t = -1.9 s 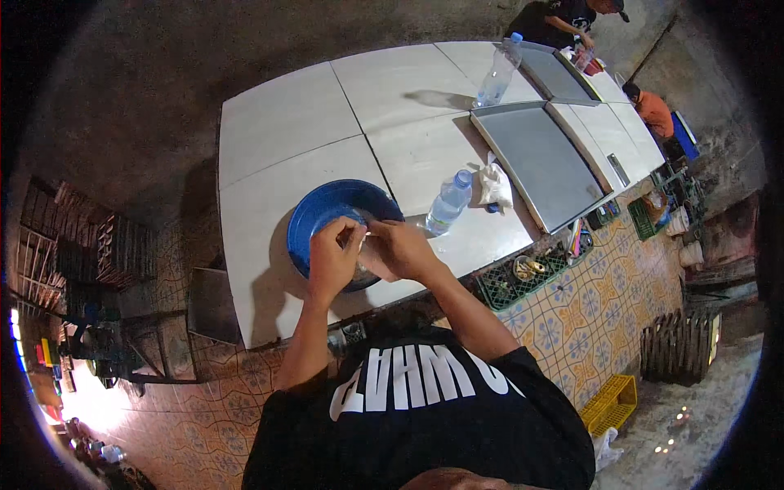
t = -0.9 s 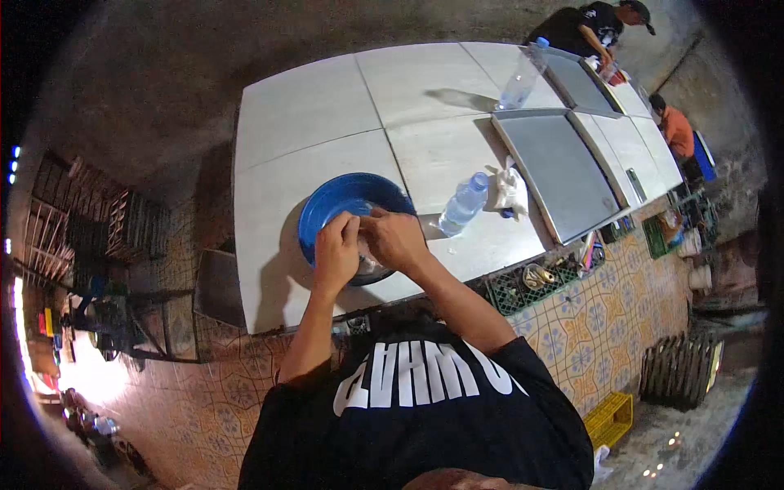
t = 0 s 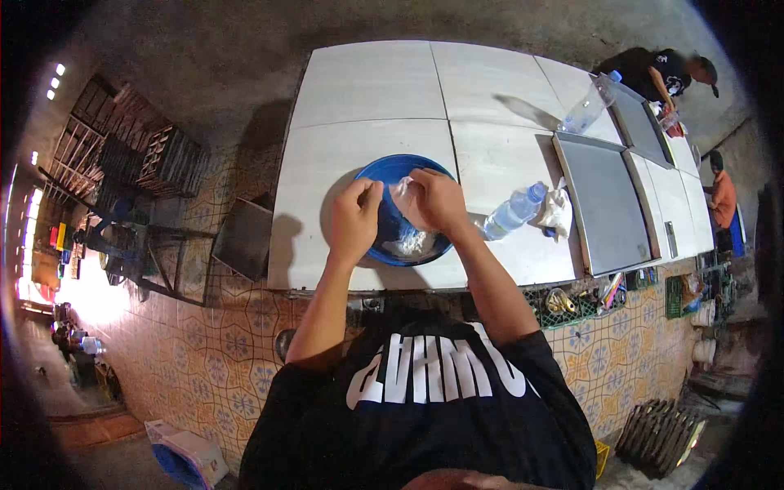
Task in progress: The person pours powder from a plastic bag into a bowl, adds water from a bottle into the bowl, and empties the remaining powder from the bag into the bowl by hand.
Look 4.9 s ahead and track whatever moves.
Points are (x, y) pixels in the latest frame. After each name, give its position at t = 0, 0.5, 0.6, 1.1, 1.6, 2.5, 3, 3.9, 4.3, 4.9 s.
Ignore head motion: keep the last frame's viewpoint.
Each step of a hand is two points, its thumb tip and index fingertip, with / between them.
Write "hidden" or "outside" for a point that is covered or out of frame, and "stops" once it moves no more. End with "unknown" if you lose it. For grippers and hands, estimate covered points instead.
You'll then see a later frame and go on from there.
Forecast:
clear plastic bag of white powder: (410, 205) (420, 236) (421, 239) (417, 242) (444, 216) (445, 228) (440, 229) (421, 220) (434, 224) (438, 225)
blue plastic bowl: (405, 208) (405, 208) (405, 208) (405, 208) (405, 208) (405, 208) (405, 208) (405, 208) (405, 208) (390, 223)
left hand: (378, 187)/(375, 198) (408, 218)/(404, 200) (413, 219)/(409, 204) (409, 223)/(402, 223) (367, 205)/(359, 211) (352, 263)/(350, 254) (357, 231)/(351, 217) (399, 206)/(409, 200) (387, 217)/(384, 199) (343, 242)/(332, 221)
right hand: (408, 187)/(413, 185) (422, 215)/(423, 208) (422, 220)/(421, 213) (418, 229)/(414, 221) (447, 202)/(449, 197) (456, 206)/(456, 209) (442, 210)/(446, 208) (446, 217)/(448, 203) (457, 219)/(454, 213) (452, 225)/(460, 213)

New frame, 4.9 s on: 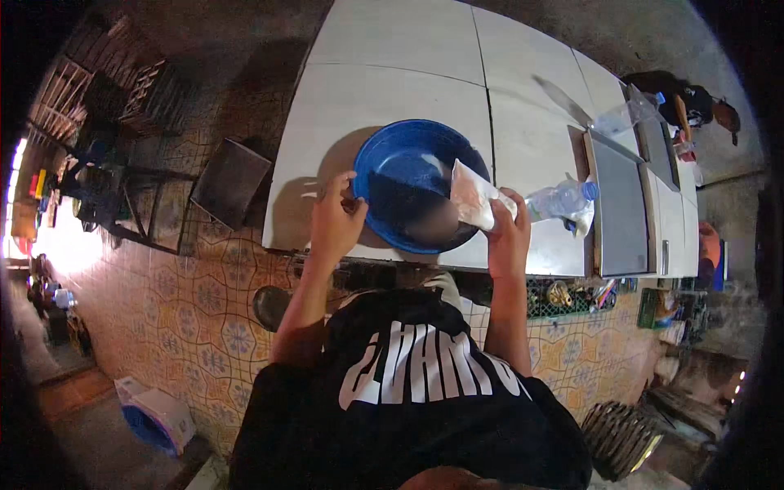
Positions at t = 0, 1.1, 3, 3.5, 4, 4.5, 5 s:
clear plastic bag of white powder: (475, 198) (456, 190) (451, 189) (456, 184) (452, 190) (460, 194) (458, 198)
left hand: (361, 200)/(352, 175) (436, 191)/(428, 176) (413, 205)/(419, 178) (421, 200)/(424, 172) (420, 206)/(422, 178) (431, 210)/(430, 179) (433, 210)/(430, 176)
right hand: (494, 202)/(499, 190) (462, 192)/(481, 170) (462, 197)/(481, 168) (452, 199)/(475, 170) (451, 201)/(476, 175) (453, 211)/(483, 179) (448, 220)/(488, 185)

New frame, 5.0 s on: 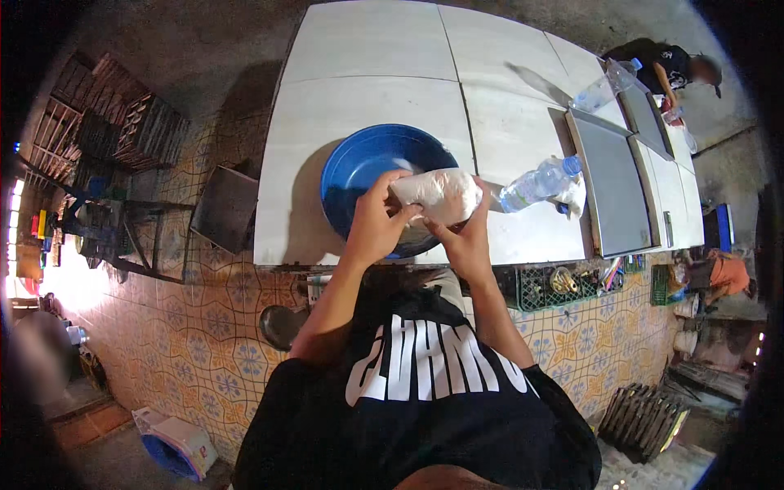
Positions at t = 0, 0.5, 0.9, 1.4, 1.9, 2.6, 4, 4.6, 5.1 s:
left hand: (415, 209)/(408, 176) (401, 209)/(399, 175) (403, 213)/(394, 181) (402, 212)/(392, 178) (409, 215)/(404, 180) (406, 211)/(402, 192) (420, 212)/(410, 197) (413, 207)/(408, 201) (412, 209)/(404, 202)
right hand: (432, 217)/(468, 177) (435, 210)/(460, 173) (433, 205)/(455, 170) (436, 204)/(456, 171) (445, 203)/(466, 175) (445, 203)/(463, 173) (452, 209)/(468, 175) (452, 202)/(467, 172) (444, 198)/(462, 170)

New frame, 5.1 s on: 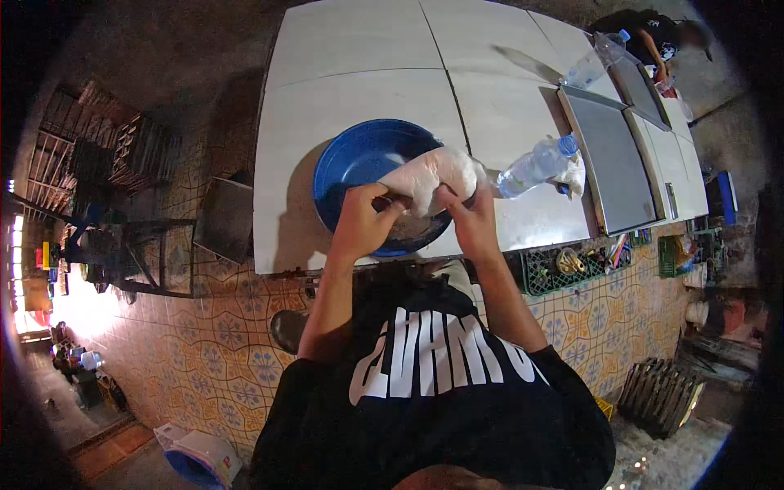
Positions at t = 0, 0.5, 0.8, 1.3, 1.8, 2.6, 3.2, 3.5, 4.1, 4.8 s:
clear plastic bag of white powder: (431, 178) (431, 178) (430, 178) (419, 179) (422, 177) (431, 184) (419, 184) (413, 188) (428, 186) (430, 189)
left hand: (405, 204)/(397, 198) (403, 205)/(393, 201) (410, 201)/(398, 181) (410, 203)/(393, 176) (405, 205)/(389, 166) (397, 206)/(397, 183) (393, 210)/(383, 182) (388, 214)/(380, 184) (395, 211)/(393, 180) (407, 215)/(397, 179)
right hand: (437, 189)/(453, 159) (440, 191)/(454, 156) (432, 192)/(452, 156) (413, 206)/(439, 154) (416, 205)/(443, 154) (435, 192)/(450, 165) (422, 195)/(437, 163) (411, 218)/(437, 151) (425, 212)/(447, 159) (425, 211)/(444, 166)

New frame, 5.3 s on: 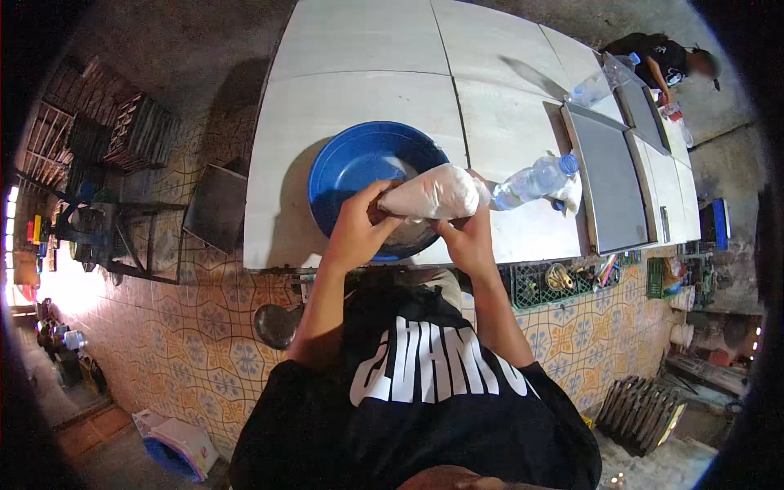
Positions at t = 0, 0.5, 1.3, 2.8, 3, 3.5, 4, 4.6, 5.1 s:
clear plastic bag of white powder: (432, 194) (428, 191) (423, 190) (411, 180) (410, 177) (422, 182) (419, 181) (421, 176) (454, 175)
left hand: (404, 219)/(397, 184) (396, 216)/(390, 185) (395, 214)/(386, 182) (406, 200)/(387, 181) (402, 196)/(383, 180) (387, 189)/(390, 178) (391, 196)/(387, 184) (408, 195)/(396, 178) (429, 168)/(417, 139)
right hand: (433, 221)/(457, 174) (425, 216)/(449, 177) (420, 213)/(445, 170) (409, 207)/(429, 161) (402, 208)/(432, 152) (430, 184)/(429, 172) (428, 184)/(431, 167) (430, 178)/(426, 164) (472, 179)/(472, 163)

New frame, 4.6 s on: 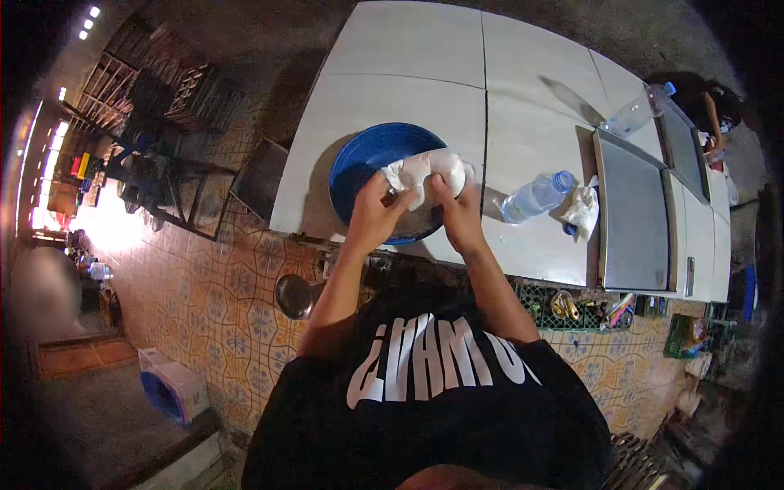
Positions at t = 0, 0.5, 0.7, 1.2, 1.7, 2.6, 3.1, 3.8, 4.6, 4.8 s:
clear plastic bag of white powder: (426, 174) (458, 178) (475, 194) (486, 199) (483, 208) stops
small uncapped clear water bottle: (537, 197) (537, 197) (537, 197) (537, 197) (537, 197) (533, 177) (478, 165) (470, 167) stops
blue plastic bowl: (390, 184) (390, 184) (390, 184) (390, 184) (390, 184) (400, 184) (399, 183) (402, 173) stops
left hand: (413, 189)/(407, 173) (436, 168)/(432, 142) (459, 167)/(465, 164) (483, 167)/(484, 173) (454, 176)/(462, 170) (344, 194)/(334, 173) (358, 203)/(346, 177) (354, 199)/(338, 180) stops
right hand: (435, 177)/(437, 165) (476, 184)/(483, 172) (490, 202)/(494, 189) (499, 209)/(491, 211) (518, 225)/(549, 218) (509, 184)/(525, 168) (476, 182)/(477, 144) (477, 184)/(464, 147) (483, 179)/(465, 149) (483, 180)/(465, 148)

